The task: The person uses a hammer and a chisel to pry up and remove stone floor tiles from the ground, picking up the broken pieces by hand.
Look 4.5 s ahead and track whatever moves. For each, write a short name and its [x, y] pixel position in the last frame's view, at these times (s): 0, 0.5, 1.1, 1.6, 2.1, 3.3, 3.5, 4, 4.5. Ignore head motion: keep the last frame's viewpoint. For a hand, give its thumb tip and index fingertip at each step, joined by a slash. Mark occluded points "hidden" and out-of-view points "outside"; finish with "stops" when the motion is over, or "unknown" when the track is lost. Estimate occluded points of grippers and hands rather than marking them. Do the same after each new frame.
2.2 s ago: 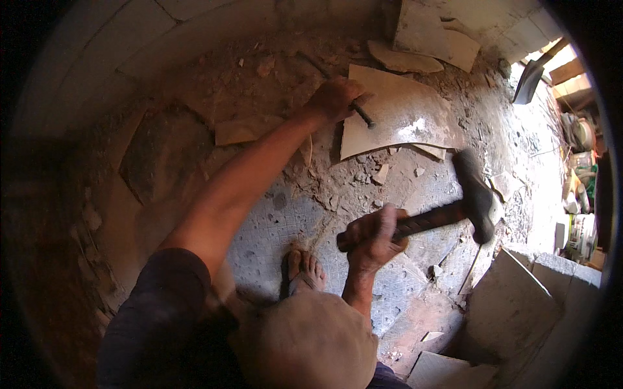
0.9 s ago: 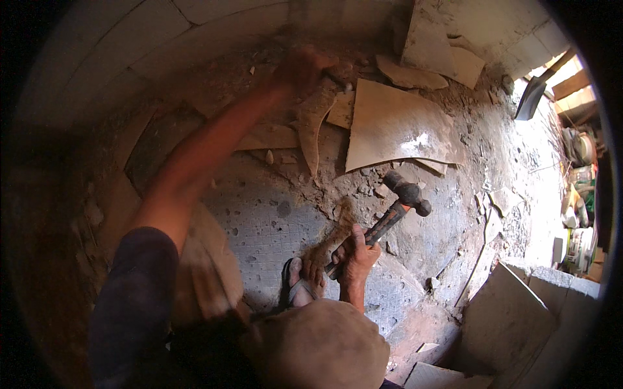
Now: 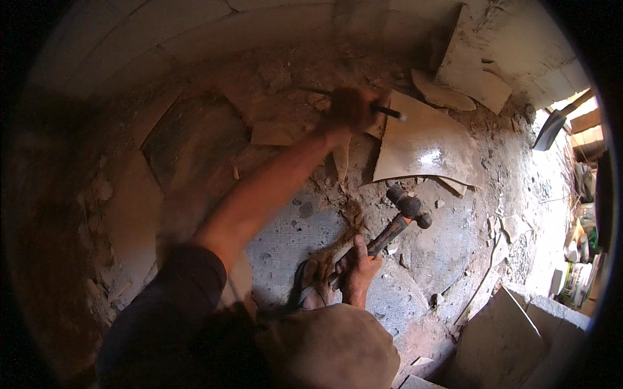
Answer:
ball-peen hammer: [394, 228] [390, 221] [406, 220] [407, 197] [438, 213] [428, 215] [373, 194] [367, 200] [373, 224]
long steel chisel: [352, 101] [302, 71] [318, 105] [318, 109] [321, 109] [326, 111] [318, 116] [309, 110] [265, 38]
dusty triangular tile piece: [245, 99] [245, 99] [245, 99] [245, 99] [245, 99] [245, 99] [245, 99] [245, 99] [219, 101]
left hand: [388, 102]/[371, 109] [345, 60]/[336, 75] [353, 106]/[344, 108] [345, 121]/[341, 114] [347, 119]/[348, 110] [341, 124]/[348, 115] [334, 127]/[339, 119] [331, 122]/[339, 115] [301, 18]/[278, 36]
right hand: [357, 238]/[357, 250] [354, 233]/[356, 245] [361, 231]/[361, 243] [362, 208]/[359, 222] [393, 215]/[388, 226] [376, 206]/[372, 221] [339, 206]/[340, 221] [333, 215]/[335, 226] [341, 238]/[345, 249]

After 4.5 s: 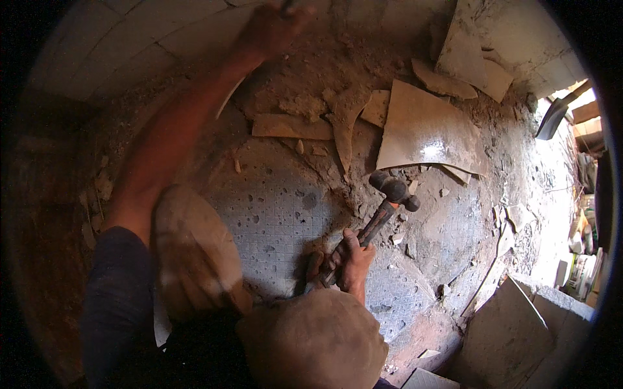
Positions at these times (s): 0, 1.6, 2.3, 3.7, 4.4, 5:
ball-peen hammer: [381, 215] [354, 214] [355, 215] [321, 194] [300, 180] [297, 183]
long steel chisel: [268, 29] [330, 58] [226, 61] [223, 174] [222, 175] [218, 176]
dusty triangular tile piece: [222, 92] [220, 107] stops
left hand: [303, 9]/[281, 27] [350, 44]/[349, 56] [237, 42]/[248, 60] [257, 162]/[249, 153] [253, 162]/[246, 157] [245, 171]/[240, 165]
right hand: [348, 230]/[351, 241] [326, 233]/[330, 243] [329, 232]/[334, 244] [300, 225]/[310, 229] [279, 204]/[287, 211] [285, 213]/[292, 224]

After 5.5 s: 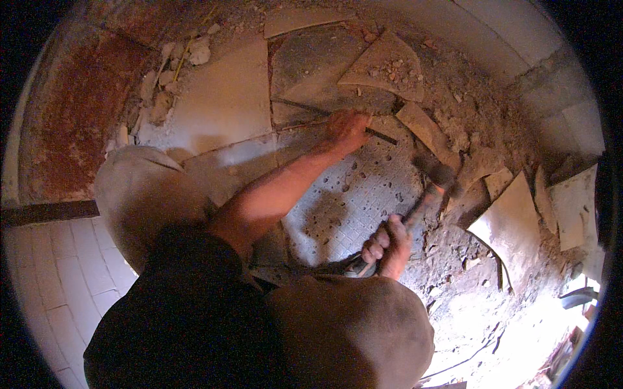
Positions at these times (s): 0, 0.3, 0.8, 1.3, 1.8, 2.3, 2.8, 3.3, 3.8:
ball-peen hammer: [422, 201] [432, 206] [437, 211] [443, 212] [446, 215] [442, 214] [435, 209] [420, 200] [420, 191]
right hand: [395, 217]/[393, 222] [403, 204]/[398, 220] [407, 204]/[401, 216] [413, 203]/[407, 215] [415, 206]/[410, 218] [416, 205]/[408, 217] [408, 202]/[404, 213] [396, 198]/[393, 206] [394, 197]/[389, 200]

